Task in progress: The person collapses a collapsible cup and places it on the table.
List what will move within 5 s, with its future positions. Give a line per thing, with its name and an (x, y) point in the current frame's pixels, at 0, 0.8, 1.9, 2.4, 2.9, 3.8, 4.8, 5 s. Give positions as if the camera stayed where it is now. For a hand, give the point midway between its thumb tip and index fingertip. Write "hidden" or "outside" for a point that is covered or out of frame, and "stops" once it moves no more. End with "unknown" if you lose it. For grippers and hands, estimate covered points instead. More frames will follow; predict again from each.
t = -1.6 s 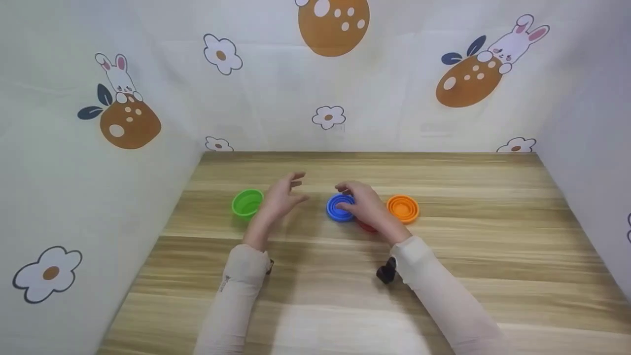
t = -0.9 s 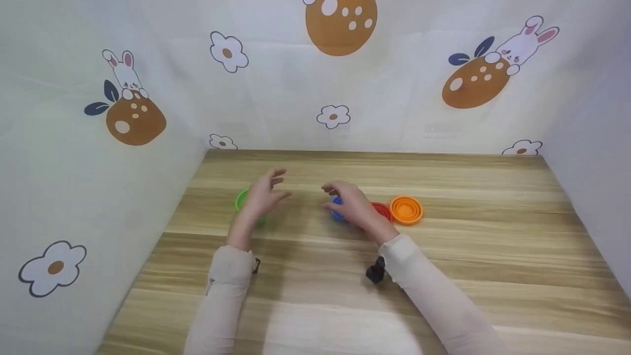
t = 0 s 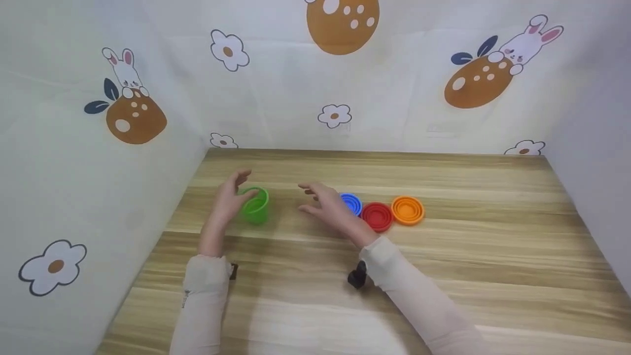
green collapsible cup: (255, 205) (255, 205) (260, 199) (269, 193) (286, 192) (325, 197) (350, 209) (352, 211)
left hand: (250, 183) (236, 194) (252, 198) (261, 191) (279, 188) (317, 191) (341, 203) (343, 204)
right hand: (294, 198) (276, 208) (272, 212) (281, 205) (298, 201) (327, 198) (353, 205) (355, 205)

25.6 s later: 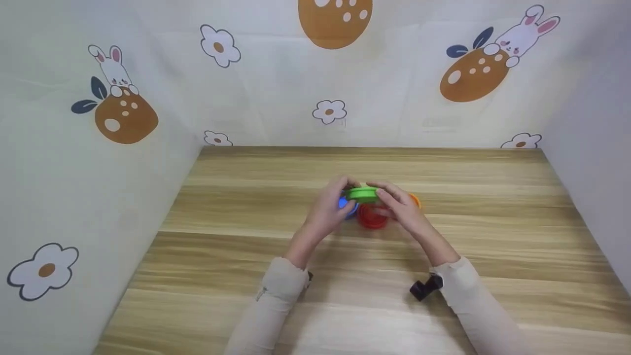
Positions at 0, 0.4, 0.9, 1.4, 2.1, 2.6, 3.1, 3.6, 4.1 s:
green collapsible cup: (362, 194) (362, 195) (366, 192) (366, 192) (367, 186) (368, 182) stops
left hand: (352, 196) (352, 195) (352, 193) (351, 192) (353, 187) (354, 183) stops

